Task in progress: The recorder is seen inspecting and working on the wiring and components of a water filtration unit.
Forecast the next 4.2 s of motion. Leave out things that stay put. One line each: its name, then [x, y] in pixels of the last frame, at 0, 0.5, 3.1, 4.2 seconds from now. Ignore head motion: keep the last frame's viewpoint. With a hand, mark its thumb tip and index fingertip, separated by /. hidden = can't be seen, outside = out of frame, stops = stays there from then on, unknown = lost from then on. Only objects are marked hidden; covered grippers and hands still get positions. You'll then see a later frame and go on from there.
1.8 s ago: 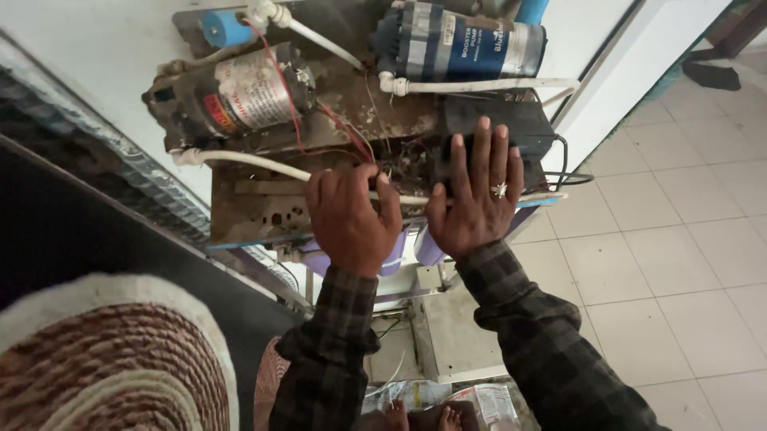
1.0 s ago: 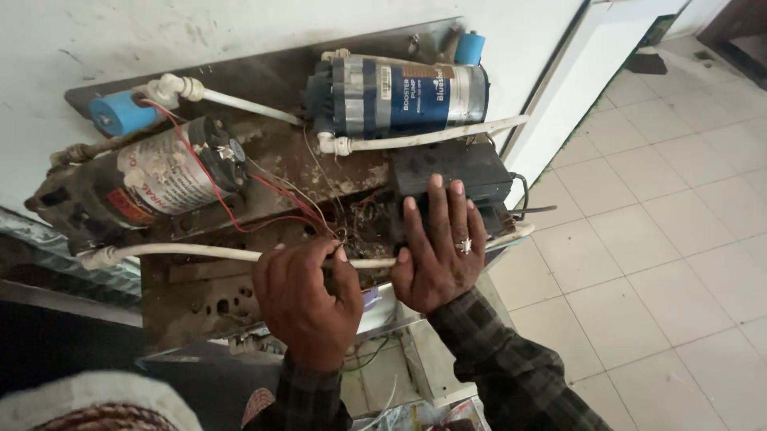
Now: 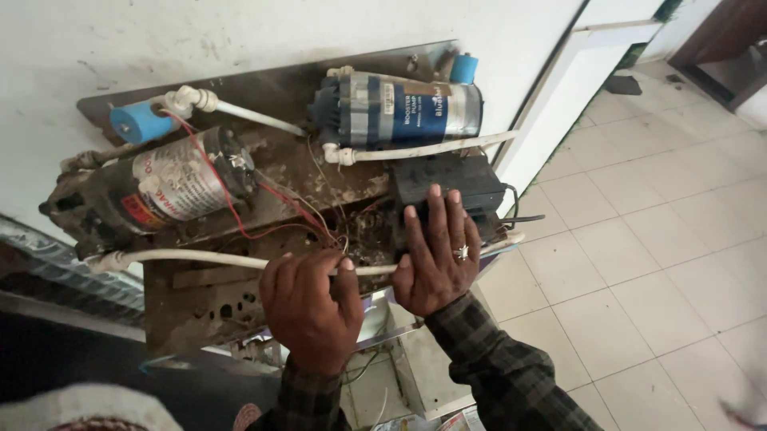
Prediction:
bundle of thin red and white wires: [336, 243] [332, 243] [324, 220] [297, 223]
left hand: [346, 257]/[336, 254] [344, 254]/[334, 254] [359, 231]/[353, 223] [342, 228]/[343, 221]
right hand: [411, 253]/[413, 203] [414, 254]/[414, 205] outside/[584, 412] [407, 286]/[393, 284]

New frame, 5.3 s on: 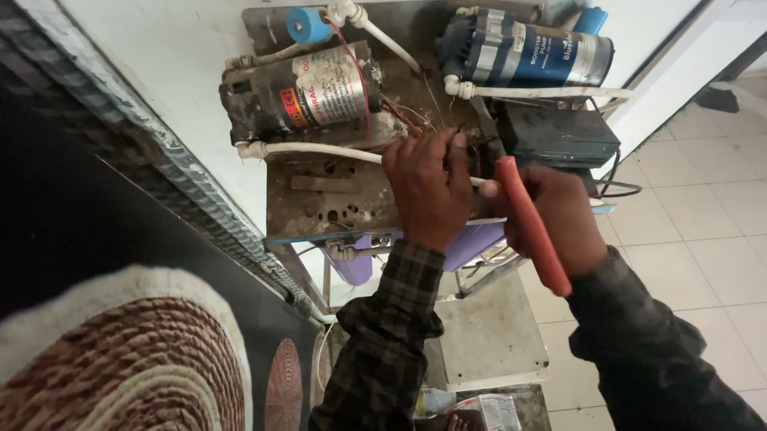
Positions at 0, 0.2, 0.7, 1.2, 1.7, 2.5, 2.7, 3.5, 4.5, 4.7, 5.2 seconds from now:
red-handled pliers: [511, 180] [501, 185] [501, 177] [492, 179] [491, 178] [504, 191] [501, 195] [525, 218] [512, 207] stops
bundle of thin red and white wires: [427, 131] [426, 129] [428, 131] [426, 132] [429, 132] [436, 137] [435, 137] [441, 140] stops
left hand: [461, 137]/[458, 135] [464, 139]/[460, 134] [462, 146]/[458, 130] [455, 150]/[453, 139] [462, 154]/[461, 148] [471, 152]/[470, 147] [468, 152]/[468, 152] [461, 158]/[463, 165] [479, 161]/[478, 158] [480, 162]/[479, 162] [480, 167]/[477, 173]
right hand: [488, 191]/[498, 208] [483, 201]/[503, 197] [478, 200]/[518, 196] [495, 184]/[492, 192] [477, 236]/[505, 191] [488, 206]/[485, 223] [491, 208]/[475, 215] [510, 228]/[494, 241] [496, 228]/[504, 218] [499, 230]/[525, 193] [507, 223]/[517, 220]

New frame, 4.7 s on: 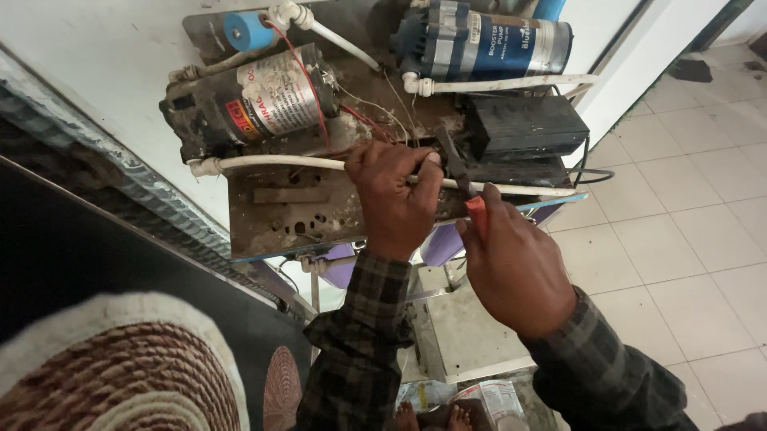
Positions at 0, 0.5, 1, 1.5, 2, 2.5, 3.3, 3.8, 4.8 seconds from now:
red-handled pliers: [475, 204] [479, 204] [472, 208] [469, 213] [486, 214] [490, 202] [486, 195] [482, 203] [463, 210]
left hand: [436, 159]/[435, 159] [437, 164]/[435, 171] [431, 166]/[431, 176] [424, 167]/[423, 178] [422, 163]/[430, 173] [439, 166]/[440, 156] [443, 168]/[442, 167] [443, 168]/[437, 174] [421, 165]/[409, 178]
right hand: [462, 227]/[487, 187] [471, 220]/[481, 215] [458, 222]/[456, 215] [447, 229]/[447, 237] [470, 223]/[456, 232] [473, 223]/[472, 225] [488, 204]/[506, 205] [470, 227]/[493, 210] [444, 228]/[457, 245]

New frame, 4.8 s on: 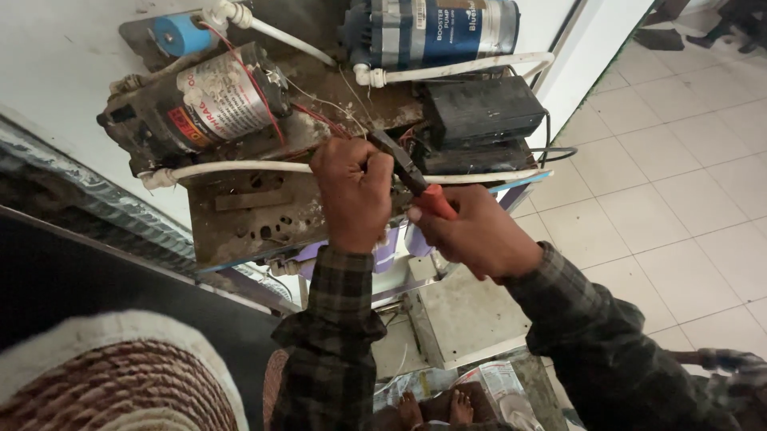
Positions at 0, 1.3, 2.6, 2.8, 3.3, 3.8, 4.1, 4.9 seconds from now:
red-handled pliers: [430, 198] [428, 208] [430, 202] [429, 202] [425, 206] [409, 203] [408, 203] [403, 208]
bundle of thin red and white wires: [350, 132] [359, 136] [359, 136] [359, 136] [361, 135] [361, 126] stops
left hand: [383, 156]/[372, 171] [392, 159]/[386, 175] [390, 157]/[387, 176] [392, 158]/[391, 174] [385, 159]/[382, 172] [368, 132]/[379, 162] [365, 131]/[374, 165] [372, 126]/[387, 155]
right hand: [412, 217]/[428, 234] [411, 225]/[417, 234] [418, 220]/[425, 217] [411, 223]/[423, 219] [406, 224]/[407, 229] [393, 230]/[393, 226] [391, 224]/[388, 220] [393, 241]/[385, 225]

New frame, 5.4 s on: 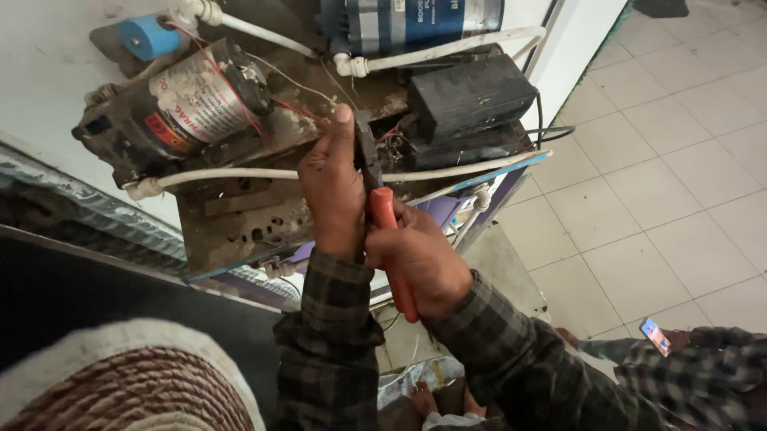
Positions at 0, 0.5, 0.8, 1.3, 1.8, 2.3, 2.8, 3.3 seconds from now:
red-handled pliers: [380, 201] [380, 196] [383, 196] [382, 199] [413, 199] [405, 217] [419, 215] [408, 222]
bundle of thin red and white wires: [332, 120] [330, 117] [339, 123] [341, 123] [338, 137] [342, 137] [353, 136] [351, 137]
left hand: [338, 111]/[362, 146] [331, 113]/[359, 136] [319, 112]/[349, 127] [314, 112]/[341, 116] [280, 131]/[296, 151] [298, 155]/[338, 172] [382, 161]/[379, 160] [369, 160]/[374, 163]
right hand: [372, 248]/[361, 222] [371, 244]/[366, 225] [374, 246]/[363, 214] [373, 252]/[358, 216] [389, 245]/[383, 199] [396, 267]/[370, 224] [404, 251]/[394, 239] [389, 244]/[383, 248]

